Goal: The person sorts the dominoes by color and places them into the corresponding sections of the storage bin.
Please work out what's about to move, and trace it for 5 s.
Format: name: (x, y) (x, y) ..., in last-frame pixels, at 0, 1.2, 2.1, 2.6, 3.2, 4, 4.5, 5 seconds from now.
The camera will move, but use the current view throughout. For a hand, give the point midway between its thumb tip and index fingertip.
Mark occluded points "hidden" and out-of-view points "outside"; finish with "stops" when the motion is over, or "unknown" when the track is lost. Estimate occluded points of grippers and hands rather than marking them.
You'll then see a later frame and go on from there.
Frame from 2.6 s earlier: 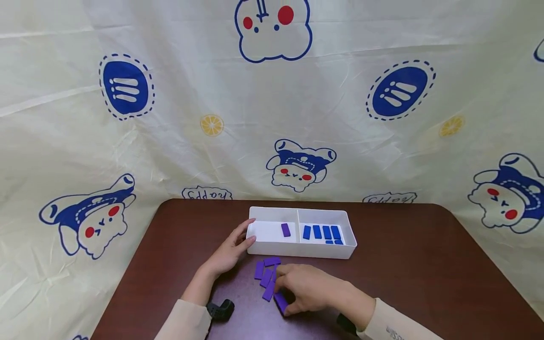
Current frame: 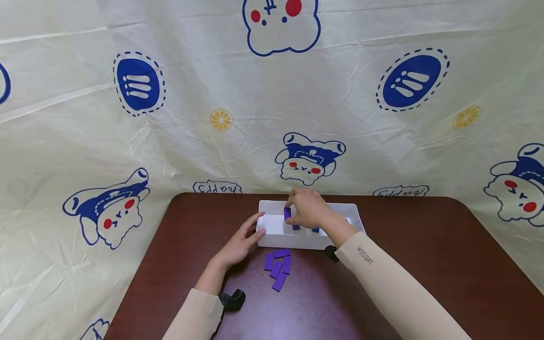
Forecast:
right hand: (294, 215) (293, 223) (292, 223) (292, 222) (298, 210) (296, 223) (295, 252) (293, 265)

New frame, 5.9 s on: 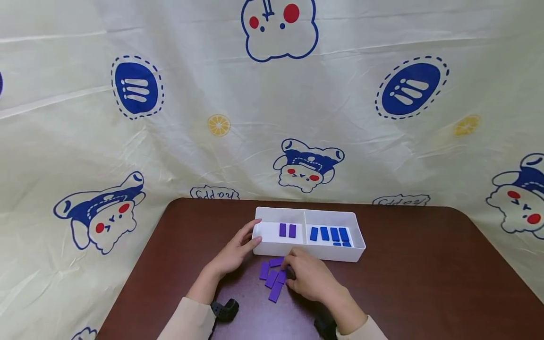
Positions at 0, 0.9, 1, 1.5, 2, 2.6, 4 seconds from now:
purple domino: (281, 277) (281, 276) (282, 275) (284, 275) (284, 275) (282, 267) (276, 224)
right hand: (295, 274) (292, 272) (293, 272) (293, 274) (293, 272) (292, 265) (286, 226)

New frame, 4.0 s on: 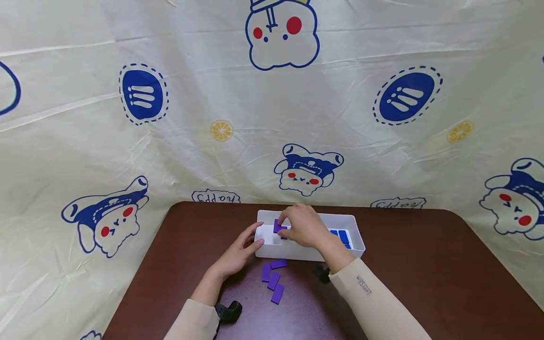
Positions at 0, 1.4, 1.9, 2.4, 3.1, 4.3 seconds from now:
right hand: (287, 228) (284, 232) (285, 234) (286, 234) (283, 228) (285, 252)

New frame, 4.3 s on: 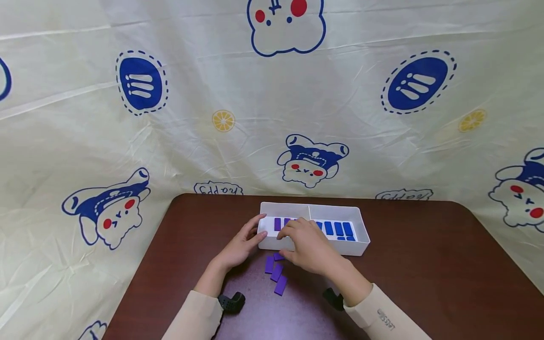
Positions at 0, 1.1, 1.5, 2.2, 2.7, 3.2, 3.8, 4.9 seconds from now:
purple domino: (280, 285) (282, 286) (286, 282) (286, 271) (284, 255) (281, 242) (280, 229) (273, 220)
right hand: (288, 245) (292, 286) (297, 281) (296, 270) (292, 253) (290, 242) (289, 230) (280, 220)

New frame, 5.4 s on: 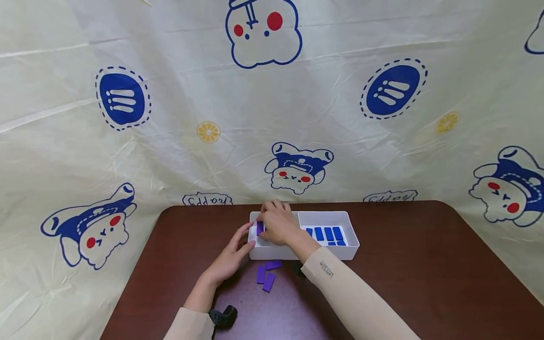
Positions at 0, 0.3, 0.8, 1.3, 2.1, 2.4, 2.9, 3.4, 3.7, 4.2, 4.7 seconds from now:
right hand: (267, 228) (266, 227) (266, 231) (266, 232) (263, 230) (265, 228) (274, 232) (277, 249) (278, 264) (280, 284) (281, 283)

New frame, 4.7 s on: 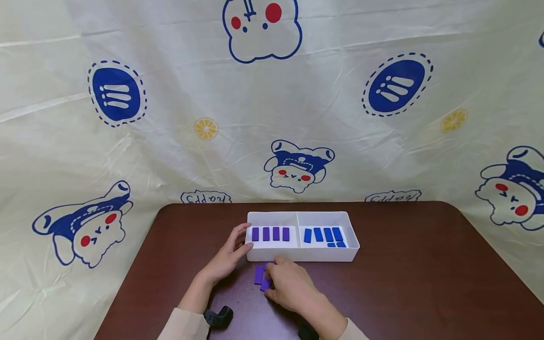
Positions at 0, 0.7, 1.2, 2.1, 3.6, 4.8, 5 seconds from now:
purple domino: (265, 282) (266, 287) (265, 286) (266, 275) (262, 237) (256, 243) (256, 243)
right hand: (279, 284) (278, 286) (277, 286) (277, 273) (270, 238) (266, 242) (265, 243)

